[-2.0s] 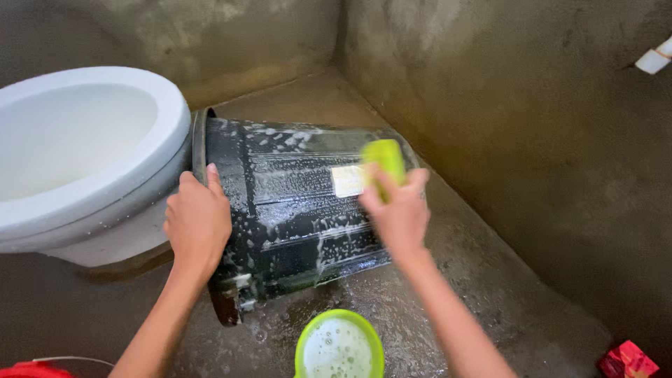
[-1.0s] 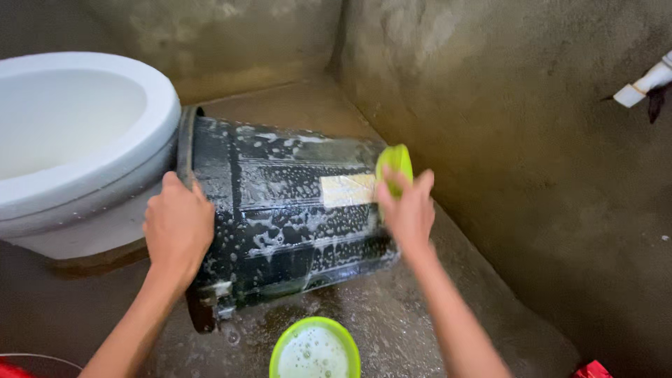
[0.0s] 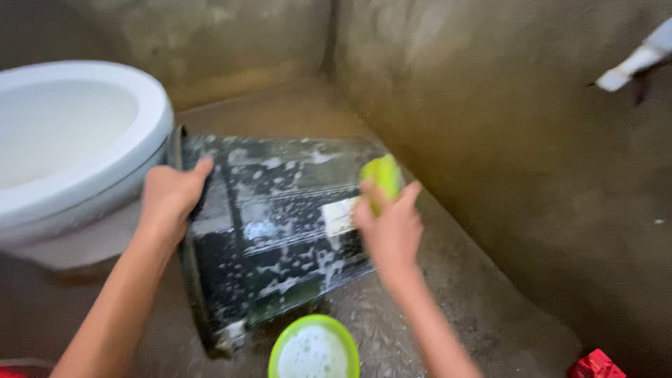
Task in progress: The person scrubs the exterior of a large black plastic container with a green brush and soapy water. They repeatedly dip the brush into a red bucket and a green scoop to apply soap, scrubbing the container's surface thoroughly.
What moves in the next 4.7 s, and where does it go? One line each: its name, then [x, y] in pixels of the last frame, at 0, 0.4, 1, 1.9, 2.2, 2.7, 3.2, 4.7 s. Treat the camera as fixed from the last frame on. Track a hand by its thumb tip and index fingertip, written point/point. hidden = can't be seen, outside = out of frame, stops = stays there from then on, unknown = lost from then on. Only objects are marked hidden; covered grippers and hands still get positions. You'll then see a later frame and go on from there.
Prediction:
large black plastic container: [278, 224] [280, 231] [276, 227] [297, 226] [292, 230] [288, 229] [284, 225] [299, 241]
green scrub brush: [381, 185] [398, 189] [409, 191] [240, 190] [396, 165] [408, 175] [399, 167] [417, 210]
left hand: [207, 155]/[189, 180] [206, 164]/[176, 188] [208, 168]/[179, 183] [214, 183]/[190, 199] [214, 183]/[190, 195] [214, 184]/[191, 199] [216, 188]/[187, 202] [207, 153]/[205, 177]
right hand: [355, 204]/[364, 181] [376, 196]/[387, 200] [387, 191]/[402, 195] [245, 220]/[244, 195] [362, 177]/[370, 161] [380, 178]/[390, 162] [370, 159]/[402, 151] [402, 215]/[406, 198]

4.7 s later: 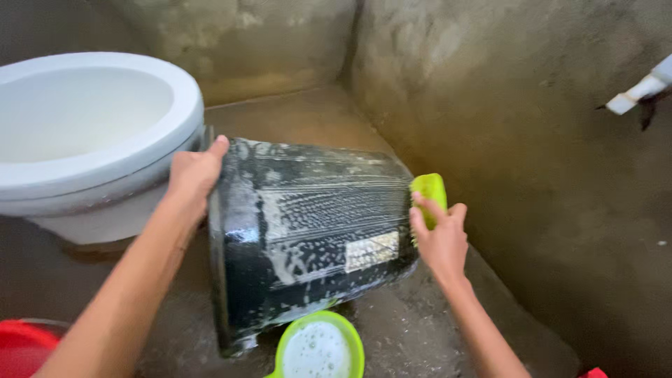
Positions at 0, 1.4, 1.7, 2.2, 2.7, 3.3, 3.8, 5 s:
large black plastic container: [310, 229] [312, 209] [310, 198] [308, 203] [316, 207] [313, 208] [309, 210] [303, 209]
green scrub brush: [428, 204] [230, 149] [254, 178] [302, 240] [313, 354] [250, 180] [253, 165] [341, 174]
left hand: [226, 137]/[222, 161] [213, 165]/[235, 191] [216, 158]/[237, 187] [220, 159]/[232, 190] [218, 133]/[214, 153] [211, 153]/[224, 169] [220, 159]/[220, 177] [222, 173]/[202, 181]
right hand: [413, 207]/[418, 191] [235, 164]/[222, 150] [259, 201]/[241, 182] [303, 273]/[286, 246] [316, 366]/[299, 344] [254, 209]/[252, 180] [259, 182]/[266, 174] [330, 192]/[338, 181]

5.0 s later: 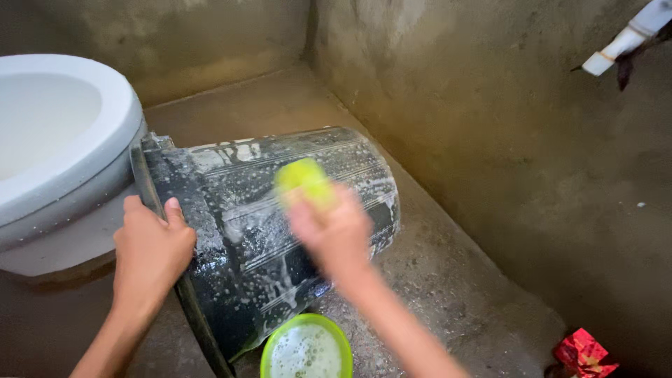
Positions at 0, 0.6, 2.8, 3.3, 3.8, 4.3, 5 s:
large black plastic container: [271, 229] [263, 229] [272, 227] [283, 235] [274, 233] [272, 235] [285, 221]
green scrub brush: [306, 189] [357, 167] [339, 147] [252, 191] [225, 204] [221, 206] [290, 366]
left hand: [173, 202]/[151, 212] [171, 202]/[152, 216] [172, 201]/[147, 208] [187, 205]/[167, 215] [198, 252]/[186, 252] [201, 254]/[183, 259] [174, 151]/[179, 169]
right hand: [295, 211]/[303, 197] [341, 184]/[355, 176] [320, 178]/[326, 161] [250, 217]/[252, 197] [235, 231]/[241, 211] [233, 236]/[235, 220] [298, 376]/[285, 370]

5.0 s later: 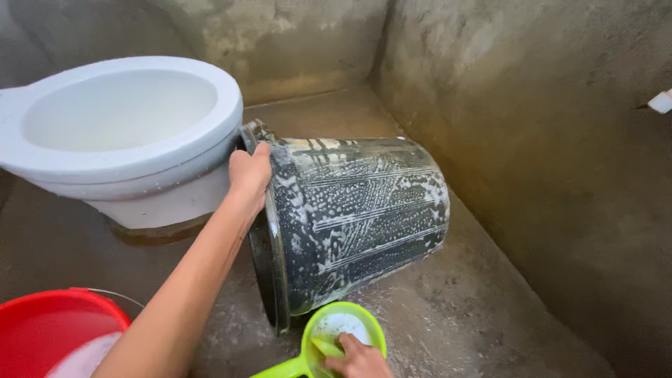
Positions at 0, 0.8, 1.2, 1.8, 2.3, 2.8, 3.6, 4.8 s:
large black plastic container: [344, 215] [360, 221] [362, 217] [359, 211] [351, 203] [353, 205] [366, 208] [350, 223]
green scrub brush: [331, 350] [348, 265] [369, 152] [330, 137] [341, 126] [338, 130] [371, 154] [446, 195]
left hand: [264, 143]/[264, 159] [285, 176]/[287, 195] [281, 173]/[284, 194] [289, 167]/[285, 188] [290, 160]/[287, 184] [289, 159]/[283, 183] [285, 163]/[278, 184] [280, 150]/[263, 169]
right hand: [337, 360]/[326, 352] [332, 258]/[329, 228] [346, 149]/[361, 141] [332, 139]/[321, 129] [339, 135]/[331, 122] [338, 140]/[328, 125] [376, 156]/[382, 158] [436, 199]/[453, 201]

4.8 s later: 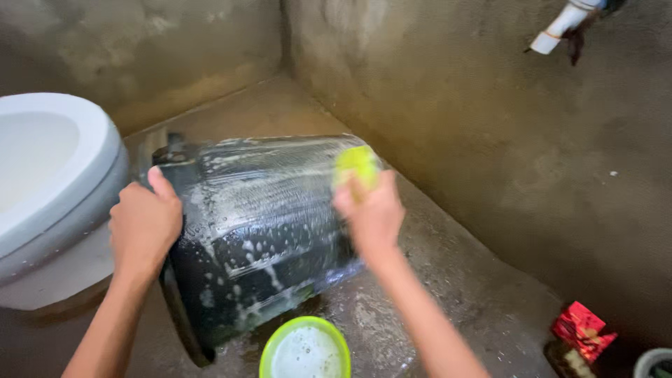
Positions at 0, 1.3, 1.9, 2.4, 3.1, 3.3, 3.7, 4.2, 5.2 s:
large black plastic container: [268, 229] [257, 225] [266, 220] [266, 226] [268, 219] [264, 223] [262, 222] [253, 233] [244, 229]
green scrub brush: [357, 175] [355, 184] [309, 141] [217, 168] [307, 153] [342, 148] [206, 174] [216, 202] [136, 157]
left hand: [156, 171]/[148, 196] [145, 172]/[149, 203] [150, 177]/[157, 206] [157, 181]/[163, 210] [168, 209]/[163, 229] [175, 227]/[172, 244] [188, 241]/[175, 252] [209, 244]/[189, 242] [222, 246]/[193, 239]
right hand: [347, 181]/[366, 179] [333, 196]/[346, 187] [295, 151]/[309, 144] [226, 191]/[226, 174] [292, 165]/[300, 155] [320, 146]/[329, 140] [188, 182]/[195, 169] [204, 218]/[202, 198] [137, 186]/[140, 173]

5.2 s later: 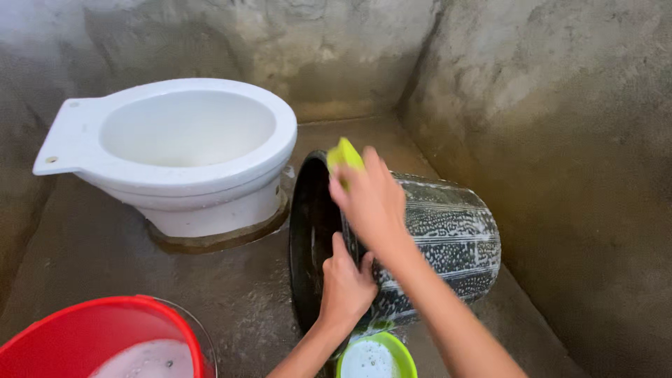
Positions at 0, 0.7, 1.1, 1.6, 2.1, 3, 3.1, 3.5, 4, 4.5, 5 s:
large black plastic container: [397, 247] [392, 247] [394, 242] [397, 253] [394, 266] [393, 245] [394, 250] [393, 249] [396, 241] [396, 249] [394, 251]
green scrub brush: [345, 166] [361, 203] [355, 166] [377, 259] [507, 246] outside outside [374, 222] [354, 179] [415, 176] [423, 166]
left hand: [375, 254]/[352, 240] [368, 258]/[348, 249] [366, 265]/[347, 255] [341, 202]/[333, 210] [337, 186]/[337, 215] [322, 208]/[314, 219] [320, 210]/[311, 222] [322, 211]/[311, 224] [329, 213]/[320, 223] [330, 214]/[316, 226] [328, 218]/[317, 231]
right hand: [337, 186]/[341, 177] [350, 219]/[352, 203] [348, 165]/[353, 165] [371, 265]/[374, 245] [491, 236]/[499, 235] outside outside/[367, 375] [376, 252]/[378, 227] [358, 202]/[360, 190] [402, 189]/[402, 183] [407, 167]/[410, 172]

